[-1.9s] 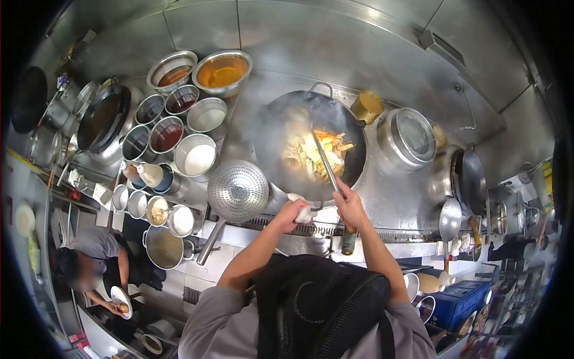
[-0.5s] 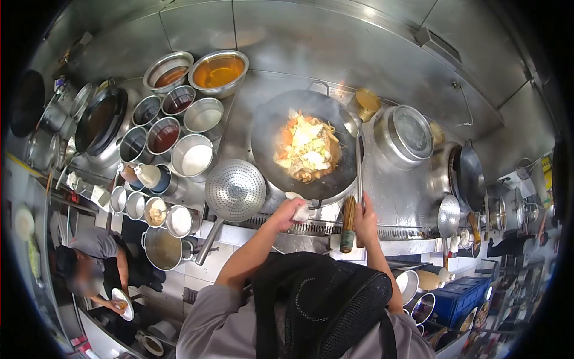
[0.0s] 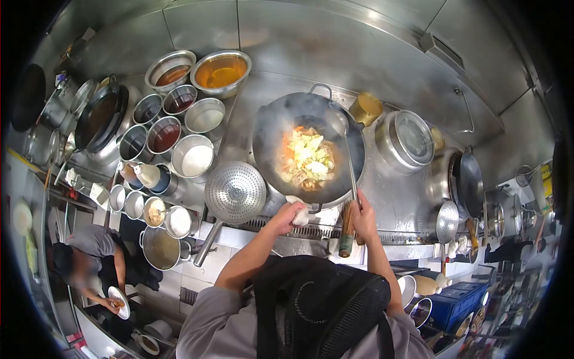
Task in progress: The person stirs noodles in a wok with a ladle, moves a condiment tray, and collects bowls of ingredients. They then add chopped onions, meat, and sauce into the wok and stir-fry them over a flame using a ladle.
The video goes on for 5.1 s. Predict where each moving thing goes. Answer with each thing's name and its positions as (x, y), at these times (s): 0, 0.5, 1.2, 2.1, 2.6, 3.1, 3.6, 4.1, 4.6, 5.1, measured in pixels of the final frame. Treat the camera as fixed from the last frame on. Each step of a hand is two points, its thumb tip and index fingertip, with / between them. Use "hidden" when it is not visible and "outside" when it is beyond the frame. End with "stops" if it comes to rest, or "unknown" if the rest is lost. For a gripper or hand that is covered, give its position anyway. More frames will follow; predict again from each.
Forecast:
long-handled metal ladle: (351, 165) (317, 180) (384, 210) (328, 172) (335, 152) (335, 194) (355, 216) (379, 198) (360, 168) (350, 181)
right hand: (354, 202)/(357, 189) (348, 221)/(346, 204) (422, 254)/(422, 234) (336, 206)/(342, 193) (338, 184)/(343, 174) (375, 232)/(369, 218) (393, 266)/(393, 251) (417, 237)/(415, 219) (377, 212)/(381, 198) (356, 232)/(361, 220)

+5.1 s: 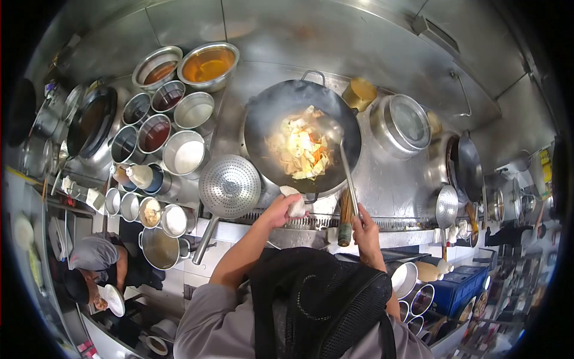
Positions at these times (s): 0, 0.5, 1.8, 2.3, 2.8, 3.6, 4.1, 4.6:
long-handled metal ladle: (346, 169) (345, 168) (370, 183) (346, 160) (324, 142) (366, 178) (351, 162) (342, 143)
right hand: (355, 221)/(359, 208) (351, 217)/(354, 206) (419, 225)/(417, 208) (366, 208)/(368, 196) (334, 178)/(336, 166) (409, 223)/(409, 207) (377, 207)/(379, 192) (348, 178)/(352, 165)

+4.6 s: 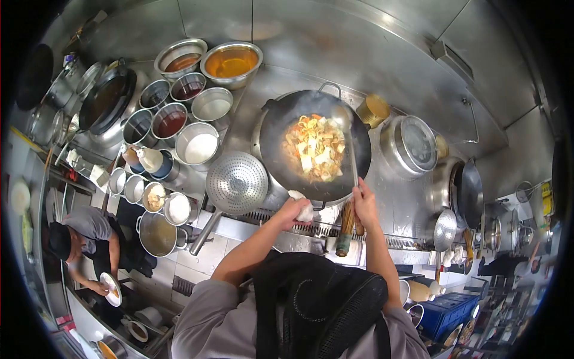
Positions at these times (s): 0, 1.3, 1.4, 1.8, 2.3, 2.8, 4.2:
long-handled metal ladle: (352, 155) (373, 199) (359, 182) (366, 168) (357, 164) (338, 165) (340, 193)
right hand: (355, 189)/(359, 178) (404, 239)/(404, 223) (387, 228)/(389, 213) (363, 209)/(368, 199) (359, 206)/(364, 193) (344, 209)/(347, 198) (382, 232)/(376, 220)

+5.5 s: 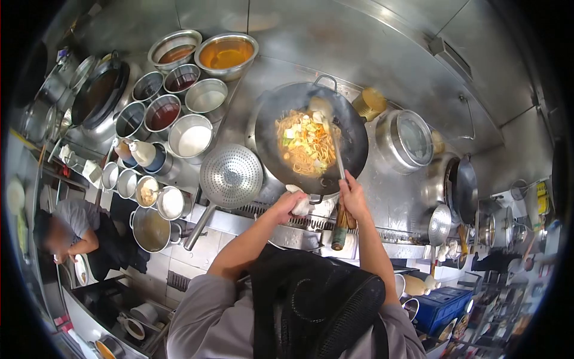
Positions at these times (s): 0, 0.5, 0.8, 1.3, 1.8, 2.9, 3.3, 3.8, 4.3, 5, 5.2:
black wok: (311, 138) (310, 138) (309, 138) (313, 141) (321, 153) (318, 143) stops
long-handled metal ladle: (336, 146) (336, 182) (364, 191) (320, 166) (333, 186) (370, 166) (329, 138) (346, 180) (384, 194) (335, 139) (315, 149)
white cloth: (300, 204) (301, 204) (303, 203) (302, 201) (310, 217) (307, 205) stops
left hand: (305, 195)/(308, 197) (305, 195)/(308, 197) (308, 194)/(309, 191) (306, 192)/(307, 191) (311, 208)/(315, 207) (309, 195)/(311, 194) stops
right hand: (341, 182)/(344, 173) (377, 227)/(373, 211) (401, 248)/(400, 227) (342, 212)/(343, 194) (361, 228)/(360, 211) (376, 204)/(379, 193) (343, 176)/(343, 164) (388, 217)/(384, 204) (420, 231)/(419, 215) (350, 173)/(350, 164) (340, 190)/(338, 178)

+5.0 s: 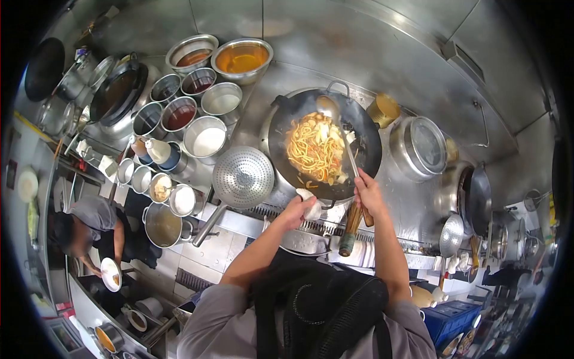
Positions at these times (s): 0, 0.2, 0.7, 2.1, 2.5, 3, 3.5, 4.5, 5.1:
black wok: (325, 144) (324, 144) (326, 145) (324, 144) (324, 143) (326, 147) (334, 163) (326, 177) (329, 148)
long-handled metal ladle: (345, 144) (324, 153) (363, 187) (344, 152) (336, 151) (383, 183) (360, 205) (349, 206) (345, 184)
white cloth: (311, 207) (312, 208) (312, 207) (312, 207) (312, 207) (320, 212) (323, 231) (309, 254) (315, 210)
left hand: (314, 197)/(316, 196) (315, 196)/(317, 196) (315, 198)/(315, 196) (315, 197)/(317, 196) (315, 197)/(317, 196) (324, 200)/(324, 195) (325, 218)/(327, 218) (314, 240)/(315, 234) (318, 200)/(316, 197)
right hand: (359, 178)/(360, 170) (348, 194)/(347, 182) (408, 225)/(403, 214) (357, 199)/(357, 190) (349, 188)/(351, 178) (398, 232)/(402, 218) (393, 245)/(390, 232) (376, 255)/(379, 240) (372, 231)/(370, 215)

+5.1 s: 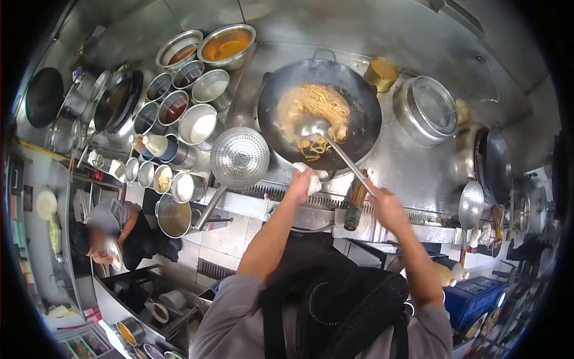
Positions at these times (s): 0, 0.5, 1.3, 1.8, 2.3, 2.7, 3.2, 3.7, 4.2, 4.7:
black wok: (319, 115) (318, 132) (330, 135) (323, 142) (328, 133) (326, 127) (323, 151) (329, 133) (326, 151) (327, 149)
long-handled metal ladle: (336, 149) (362, 159) (354, 150) (357, 171) (355, 152) (351, 156) (368, 167) (344, 164) (364, 173) (368, 174)
white cloth: (312, 182) (309, 211) (318, 208) (314, 220) (318, 207) (320, 199) (313, 230) (320, 202) (315, 225) (319, 221)
left hand: (314, 172)/(312, 168) (312, 190)/(312, 186) (321, 198)/(323, 196) (319, 209)/(321, 198) (319, 195)/(320, 195) (318, 191)/(320, 189) (320, 206)/(321, 196) (317, 193)/(320, 191) (320, 204)/(322, 195) (322, 201)/(326, 200)
right hand: (372, 199)/(368, 181) (406, 204)/(401, 183) (392, 199)/(388, 181) (404, 211)/(396, 195) (393, 195)/(386, 177) (388, 200)/(383, 184) (408, 203)/(402, 185) (385, 209)/(380, 192) (405, 211)/(399, 193) (416, 219)/(415, 198)

